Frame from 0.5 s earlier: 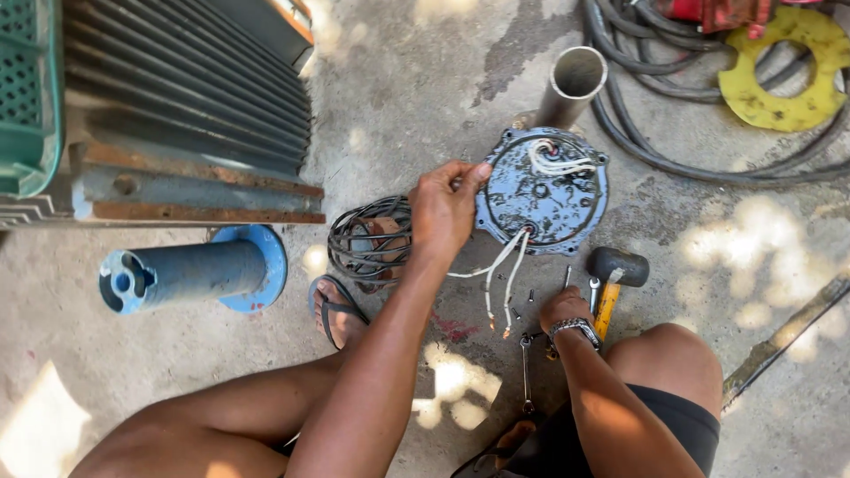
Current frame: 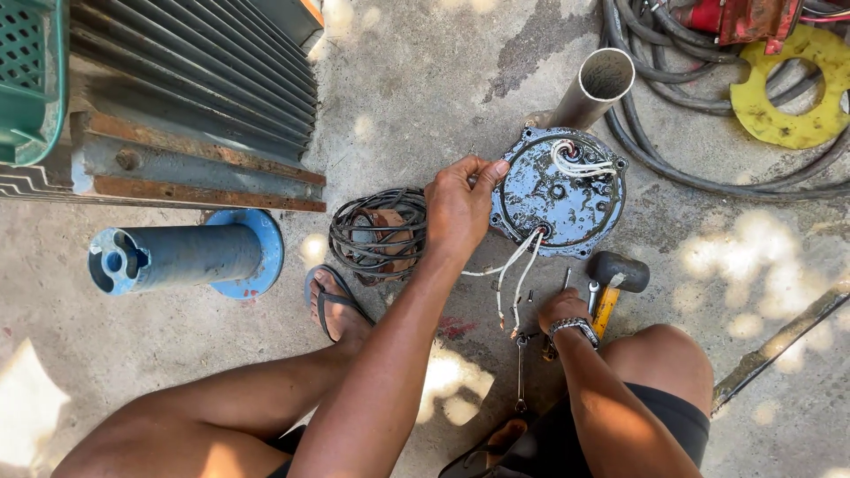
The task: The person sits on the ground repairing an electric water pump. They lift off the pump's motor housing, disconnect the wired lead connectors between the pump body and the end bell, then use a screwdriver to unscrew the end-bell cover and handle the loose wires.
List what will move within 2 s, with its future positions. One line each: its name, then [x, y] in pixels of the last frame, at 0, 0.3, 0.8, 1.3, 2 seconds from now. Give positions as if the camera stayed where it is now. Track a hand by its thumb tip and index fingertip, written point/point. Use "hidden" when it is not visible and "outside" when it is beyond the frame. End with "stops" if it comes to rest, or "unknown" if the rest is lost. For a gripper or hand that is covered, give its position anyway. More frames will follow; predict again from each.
left hand: [502, 164]/[502, 177] [503, 164]/[503, 179] [505, 166]/[506, 181] [500, 174]/[502, 178] [500, 189]/[501, 172]

